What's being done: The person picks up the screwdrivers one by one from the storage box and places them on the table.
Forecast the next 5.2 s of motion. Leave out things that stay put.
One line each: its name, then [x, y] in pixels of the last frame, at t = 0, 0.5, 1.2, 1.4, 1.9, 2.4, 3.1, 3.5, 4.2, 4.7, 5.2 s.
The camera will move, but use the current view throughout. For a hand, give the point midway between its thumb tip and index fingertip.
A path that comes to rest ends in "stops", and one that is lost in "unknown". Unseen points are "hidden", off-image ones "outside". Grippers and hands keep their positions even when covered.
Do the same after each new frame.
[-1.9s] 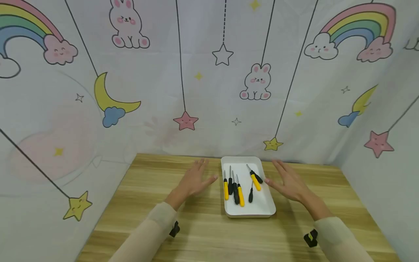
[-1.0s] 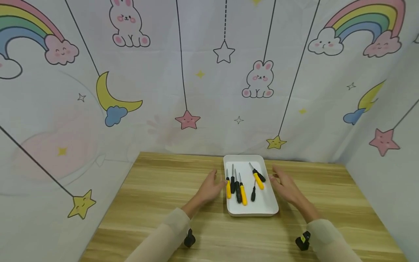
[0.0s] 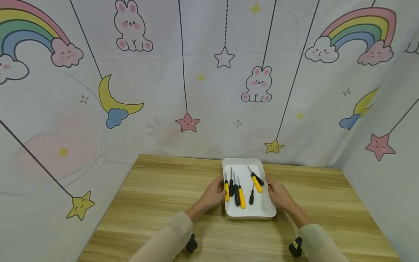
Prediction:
white plastic storage tray: [248, 188] [248, 188] [243, 190] [241, 191] [238, 194] stops
left hand: [223, 181] [223, 181] [217, 182] [215, 183] [211, 186] [208, 187] [208, 187] [208, 186] [208, 180] [210, 175] [211, 177]
right hand: [262, 180] [263, 181] [259, 183] [257, 184] [254, 187] [251, 188] [250, 188] [251, 188] [250, 186] [250, 181] [246, 182]

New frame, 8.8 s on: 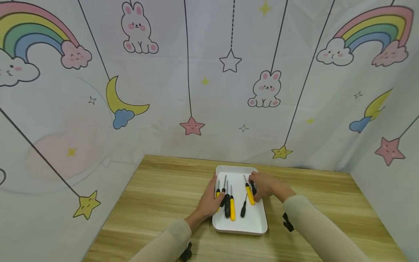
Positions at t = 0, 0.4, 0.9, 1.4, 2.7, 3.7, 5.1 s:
small black screwdriver: [253, 187] [255, 187] [255, 187] [255, 185] [261, 187] [266, 190] [271, 191]
right hand: [246, 191] [247, 189] [248, 188] [248, 186] [254, 189] [258, 191] [263, 192]

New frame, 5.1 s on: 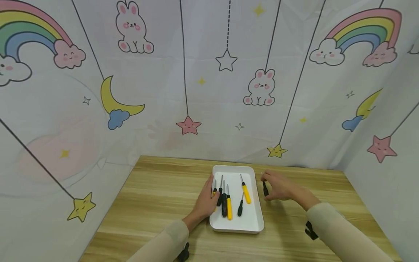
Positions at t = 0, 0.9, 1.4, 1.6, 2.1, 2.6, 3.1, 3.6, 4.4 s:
small black screwdriver: [265, 188] [265, 193] [265, 195] [265, 196] [265, 196] [265, 197] [265, 197] [265, 204] [265, 204]
right hand: [258, 189] [258, 194] [258, 197] [259, 198] [258, 199] [258, 199] [258, 198] [259, 188] [255, 185]

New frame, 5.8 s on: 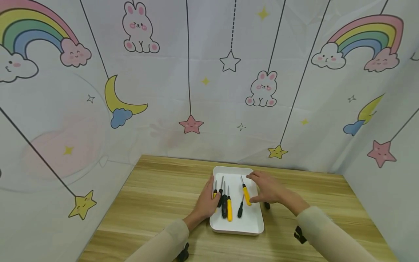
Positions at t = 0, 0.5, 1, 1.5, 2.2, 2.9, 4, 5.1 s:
right hand: [243, 187] [242, 187] [240, 189] [240, 192] [241, 195] stops

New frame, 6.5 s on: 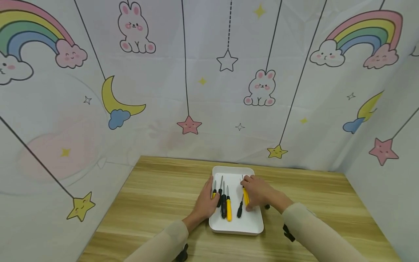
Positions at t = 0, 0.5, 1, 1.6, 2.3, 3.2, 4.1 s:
yellow-handled screwdriver: [245, 193] [248, 191] [250, 189] [252, 187] [256, 187] [262, 189] [268, 192]
right hand: [239, 195] [241, 194] [243, 190] [246, 189] [249, 190] [256, 190] [261, 193]

